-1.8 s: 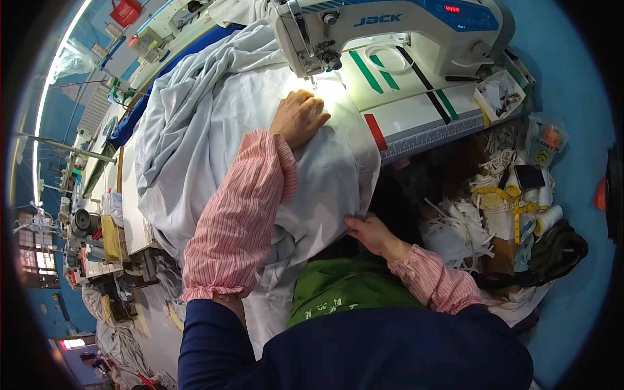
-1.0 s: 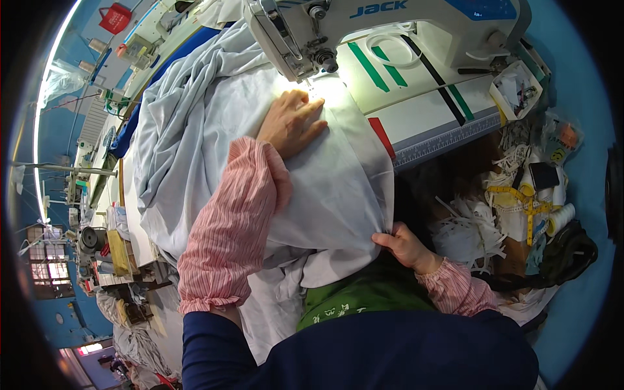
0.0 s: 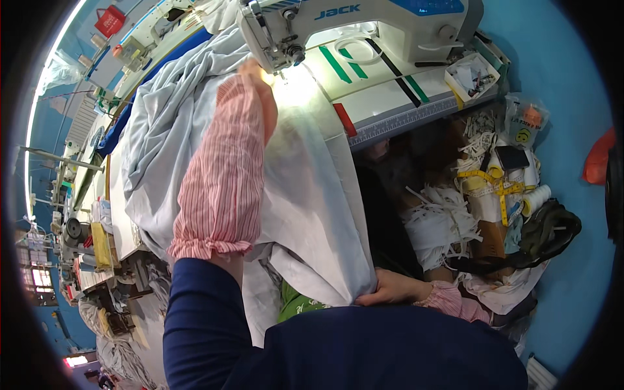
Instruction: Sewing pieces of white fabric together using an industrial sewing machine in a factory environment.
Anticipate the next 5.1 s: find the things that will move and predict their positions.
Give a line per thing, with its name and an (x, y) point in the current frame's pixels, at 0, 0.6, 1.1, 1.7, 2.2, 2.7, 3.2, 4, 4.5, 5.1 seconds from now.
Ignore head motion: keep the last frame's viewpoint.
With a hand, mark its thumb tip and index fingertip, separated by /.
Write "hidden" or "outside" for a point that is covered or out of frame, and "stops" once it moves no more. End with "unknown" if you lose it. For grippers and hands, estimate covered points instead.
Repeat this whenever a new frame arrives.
large white fabric sheet: (263, 161) (309, 168) (306, 190) (305, 195) (308, 191) (312, 173) (316, 145) (312, 129) (313, 124) (317, 124)
left hand: (256, 60)/(252, 61) (269, 136)/(265, 123) (367, 306)/(390, 302) (371, 313)/(372, 306) (380, 312)/(380, 305) (295, 148)/(285, 134) (289, 137)/(283, 121) (283, 98)/(279, 90) (282, 81)/(278, 75) (278, 63)/(278, 59)
right hand: (358, 305)/(347, 287) (367, 301)/(358, 295) (379, 327)/(383, 321) (399, 243)/(394, 243) (395, 250)/(386, 246) (403, 252)/(399, 246) (395, 239)/(391, 233) (390, 175)/(381, 166) (384, 134)/(373, 128) (374, 108)/(368, 107)

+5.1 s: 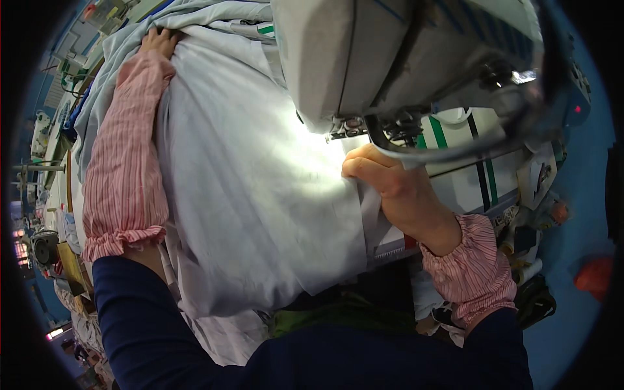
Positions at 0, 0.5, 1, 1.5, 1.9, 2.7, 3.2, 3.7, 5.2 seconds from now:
large white fabric sheet: (239, 161) (226, 180) (227, 274) (243, 323) (233, 288) (268, 304) (277, 316) (296, 338) (247, 267)
left hand: (169, 35)/(170, 27) (214, 141)/(214, 89) (295, 330)/(304, 325) (336, 336)/(339, 334) (279, 373)/(275, 374) (345, 341)/(354, 337) (352, 341)/(365, 346) (356, 345)/(368, 354) (224, 323)/(221, 313)
right hand: (369, 180)/(359, 176) (357, 270)/(365, 233) (349, 329)/(352, 330) (386, 310)/(366, 280) (336, 268)/(335, 233) (364, 323)/(356, 324) (370, 330)/(362, 333) (374, 341)/(402, 337) (376, 331)/(373, 329)

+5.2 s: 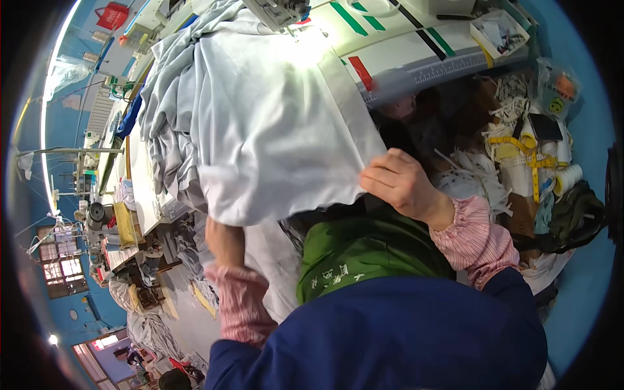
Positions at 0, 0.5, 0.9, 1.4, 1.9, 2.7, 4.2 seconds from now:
large white fabric sheet: (253, 122) (242, 97) (234, 82) (224, 74) (212, 64) (206, 57) (179, 77)
left hand: (245, 211)/(243, 201) (307, 128)/(308, 103) (293, 95)/(290, 74) (275, 63)/(274, 46) (264, 41)/(261, 26) (255, 36)/(250, 25) (246, 59)/(247, 40)
right hand: (373, 188)/(367, 181) (376, 171)/(368, 163) (360, 133)/(351, 125) (338, 87)/(327, 80) (323, 58)/(313, 55) (328, 53)/(314, 50) (236, 119)/(227, 108)

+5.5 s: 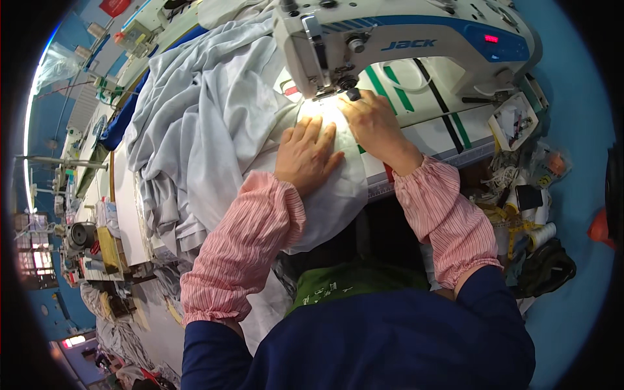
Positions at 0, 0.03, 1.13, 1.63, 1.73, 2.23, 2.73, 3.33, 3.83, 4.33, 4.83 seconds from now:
large white fabric sheet: (229, 136) (233, 134) (229, 140) (232, 143) (234, 143) (236, 136) (230, 144) (232, 140) (232, 133) (235, 140) (216, 156)
left hand: (339, 154)/(331, 123) (339, 154)/(331, 124) (362, 150)/(364, 138) (309, 118)/(299, 123) (309, 117)/(299, 122) (306, 117)/(297, 122) (304, 112)/(295, 115) (304, 111)/(295, 113) (307, 109)/(299, 108) (258, 70)/(241, 62) (184, 203)/(174, 185)
right hand: (352, 118)/(341, 103) (353, 118)/(343, 104) (378, 144)/(376, 142) (360, 104)/(364, 98) (364, 107)/(366, 96) (356, 122)/(358, 107) (355, 118)/(356, 104) (341, 94)/(349, 93) (335, 140)/(333, 130) (333, 143)/(337, 126) (320, 137)/(306, 139)

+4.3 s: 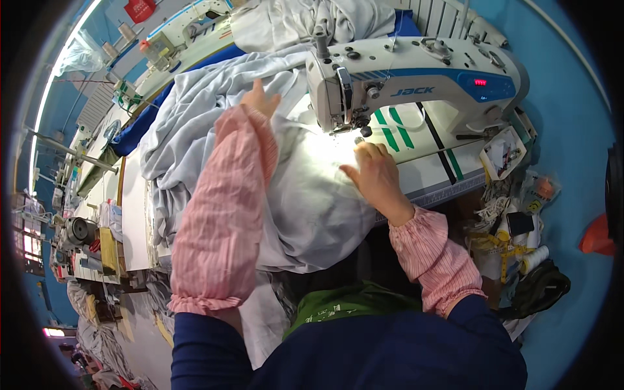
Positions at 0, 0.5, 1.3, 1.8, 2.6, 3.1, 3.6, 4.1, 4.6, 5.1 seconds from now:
large white fabric sheet: (258, 161) (242, 172) (217, 200) (202, 234) (238, 199) (242, 255) (276, 324) (289, 309) (284, 254) (273, 204)
left hand: (284, 100)/(269, 91) (203, 212)/(196, 193) (206, 202)/(189, 184) (120, 347)/(119, 343) (180, 160)/(167, 154) (285, 288)/(295, 283) (338, 376)/(342, 374) (359, 375)/(365, 373) (368, 353)/(372, 347) (336, 202)/(332, 176)
right hand: (347, 172)/(351, 158) (338, 165)/(324, 167) (403, 230)/(269, 160) (191, 308)/(166, 298) (313, 340)/(308, 336) (336, 375)/(335, 368) (364, 383)/(357, 378) (375, 379)/(375, 374) (395, 328)/(390, 327) (381, 309)/(378, 306)

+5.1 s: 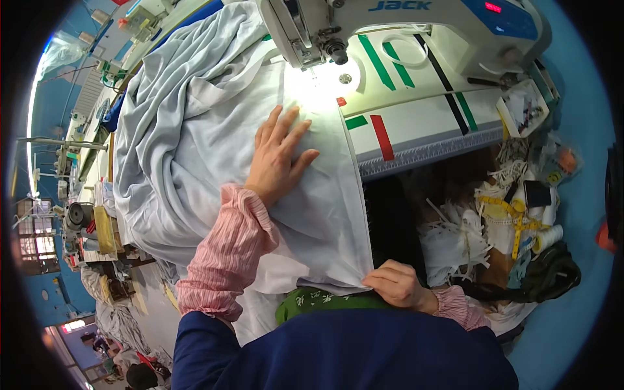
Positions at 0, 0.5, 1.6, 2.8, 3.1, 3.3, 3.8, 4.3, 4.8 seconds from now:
large white fabric sheet: (239, 161) (233, 142) (234, 124) (212, 193) (217, 188) (216, 193) (211, 293) (238, 258) (248, 209)
left hand: (314, 153)/(308, 123) (303, 110)/(293, 83) (273, 40)/(269, 24) (255, 247)/(254, 244) (264, 238)/(260, 230) (265, 237)/(262, 229) (296, 380)/(297, 378) (334, 357)/(339, 354) (337, 301)/(349, 291)
right hand: (373, 282)/(368, 279) (367, 243)/(362, 235) (339, 121)/(331, 115) (278, 248)/(275, 241) (282, 243)/(282, 240) (285, 250)/(286, 247) (338, 343)/(332, 348) (378, 331)/(372, 333) (382, 330)/(382, 333)

